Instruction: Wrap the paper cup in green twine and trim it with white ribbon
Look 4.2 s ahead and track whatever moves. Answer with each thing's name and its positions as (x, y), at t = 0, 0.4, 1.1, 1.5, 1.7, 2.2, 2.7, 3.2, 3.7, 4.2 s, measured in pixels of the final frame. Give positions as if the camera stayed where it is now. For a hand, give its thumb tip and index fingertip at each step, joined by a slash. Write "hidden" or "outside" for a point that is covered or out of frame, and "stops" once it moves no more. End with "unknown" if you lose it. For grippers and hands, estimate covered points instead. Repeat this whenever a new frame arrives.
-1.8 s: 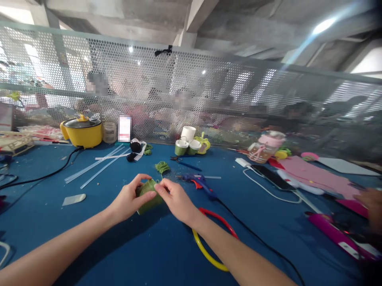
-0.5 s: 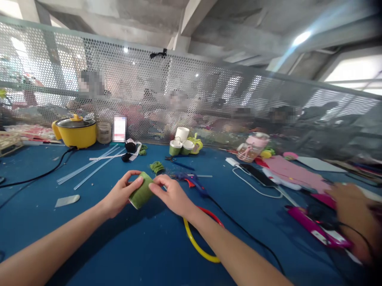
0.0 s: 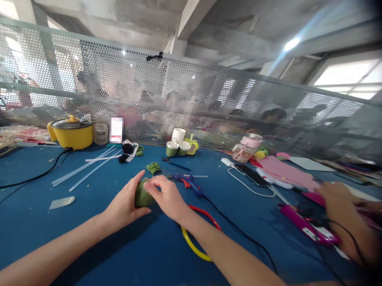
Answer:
paper cup wrapped in green twine: (143, 195) (135, 179) (132, 175) (137, 179) (134, 174) (124, 159) (137, 173) (144, 185) (145, 187) (136, 176)
red and yellow scissors: (191, 226) (191, 226) (191, 217) (204, 208) (201, 199) (187, 193) (183, 193) (181, 197) (181, 199) (187, 200)
left hand: (149, 207)/(144, 171) (137, 178)/(138, 172) (130, 172)/(136, 171) (134, 188)/(139, 167) (130, 182)/(136, 162) (127, 172)/(119, 147) (138, 186)/(134, 163) (143, 202)/(144, 174) (142, 205)/(145, 176) (135, 187)/(134, 165)
right hand: (148, 180)/(151, 189) (186, 196)/(189, 206) (197, 225)/(188, 202) (195, 209)/(190, 202) (194, 195)/(181, 191) (181, 201)/(163, 196) (178, 202)/(161, 201) (178, 214)/(161, 198) (172, 204)/(165, 205) (185, 205)/(178, 193)

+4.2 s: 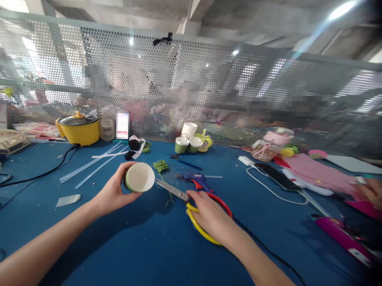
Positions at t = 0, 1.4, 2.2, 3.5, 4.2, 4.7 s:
red and yellow scissors: (197, 207) (201, 233) stops
left hand: (139, 190)/(138, 165) (140, 182)/(133, 157) (149, 190)/(143, 194) (146, 184)/(145, 197) (154, 195)/(151, 205) (151, 219)/(144, 225)
right hand: (194, 210)/(187, 195) (200, 161)/(152, 164) (187, 173)/(174, 175) (195, 168)/(158, 174) (171, 182)/(155, 180) (231, 152)/(200, 161)

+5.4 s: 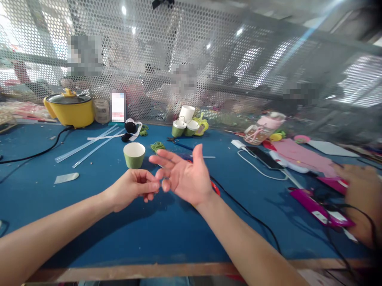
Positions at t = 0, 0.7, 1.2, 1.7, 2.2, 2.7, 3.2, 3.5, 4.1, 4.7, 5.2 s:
paper cup wrapped in green twine: (134, 156) (134, 156) (134, 156) (134, 156) (134, 156) (134, 156) (134, 156) (134, 156) (134, 156) (144, 159) (145, 159)
green twine bundle: (158, 147) (158, 147) (158, 147) (158, 147) (158, 147) (158, 147) (158, 149) (156, 137) (157, 134) stops
left hand: (162, 187)/(155, 191) (164, 253)/(164, 200) (187, 282)/(181, 213) outside/(193, 229) outside (168, 213)/(162, 180) (163, 150)/(162, 147) (162, 139)/(162, 137) (139, 135)/(137, 128) (121, 139)/(121, 135) unknown
right hand: (197, 143)/(160, 152) (196, 140)/(173, 153) (194, 141)/(171, 155) (194, 140)/(171, 155) (200, 125)/(174, 150) (174, 178)/(176, 175) (183, 181)/(183, 181) (188, 181)/(189, 182) (153, 171)/(152, 156) (147, 169)/(148, 162) (159, 167)/(161, 161)

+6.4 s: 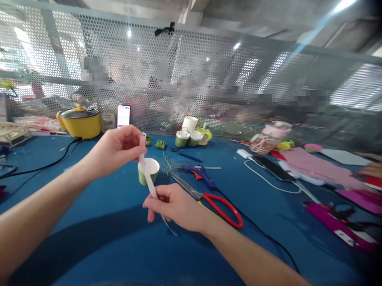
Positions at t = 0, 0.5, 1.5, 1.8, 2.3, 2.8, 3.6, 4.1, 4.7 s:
white ribbon strip: (152, 188) (153, 209) stops
blue hot glue gun: (198, 172) (198, 172) (190, 168) (191, 173) stops
left hand: (148, 151)/(144, 148) (139, 186)/(143, 159) (150, 173)/(150, 171) (148, 168)/(147, 172) stops
right hand: (144, 201)/(145, 212) (179, 176)/(181, 177) (184, 177)/(184, 181) (186, 182)/(192, 189) (185, 181)/(189, 188) (185, 182)/(189, 189) (184, 179)/(196, 192) (184, 180)/(198, 196) (183, 180)/(199, 196)

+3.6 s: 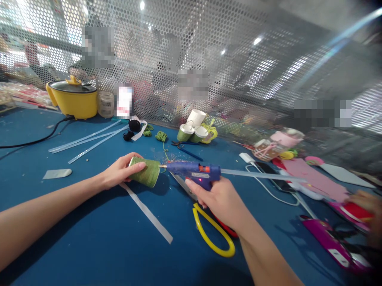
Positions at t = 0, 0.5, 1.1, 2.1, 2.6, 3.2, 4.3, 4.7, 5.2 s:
blue hot glue gun: (195, 171) (195, 172) (195, 172) (196, 170) (196, 169) (196, 168) (196, 166) (198, 163) (203, 161)
left hand: (148, 162)/(145, 164) (146, 161)/(144, 165) (147, 162)/(145, 165) (147, 165)/(146, 166) (148, 166)/(146, 165) (146, 166)/(146, 164) (146, 171)/(146, 163) (147, 177)/(148, 158) (150, 184)/(147, 164)
right hand: (187, 179)/(198, 195) (187, 180)/(200, 200) (185, 180)/(201, 200) (188, 178)/(204, 200) (188, 178)/(202, 199) (188, 176)/(198, 196) (187, 174)/(185, 183) (190, 173)/(193, 180) (195, 163)/(200, 173)

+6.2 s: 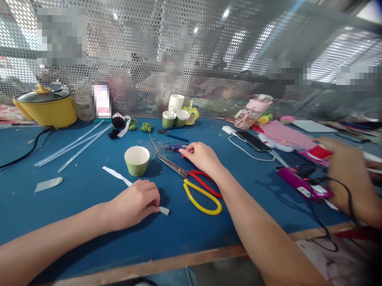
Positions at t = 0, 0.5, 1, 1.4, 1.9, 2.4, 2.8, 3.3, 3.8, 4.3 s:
paper cup wrapped in green twine: (137, 160) (137, 160) (139, 161) (142, 169) stops
white ribbon strip: (131, 185) (135, 182) (133, 169) (141, 162) stops
left hand: (157, 205)/(155, 208) (133, 181)/(135, 180) (129, 165)/(129, 168) (138, 159)/(134, 163) (141, 160)/(136, 163) (141, 161)/(136, 164) stops
right hand: (180, 151)/(185, 155) (145, 181)/(148, 181) (147, 166)/(140, 165) (153, 165)/(149, 164) (152, 167)/(147, 166) (145, 166)/(147, 167) stops

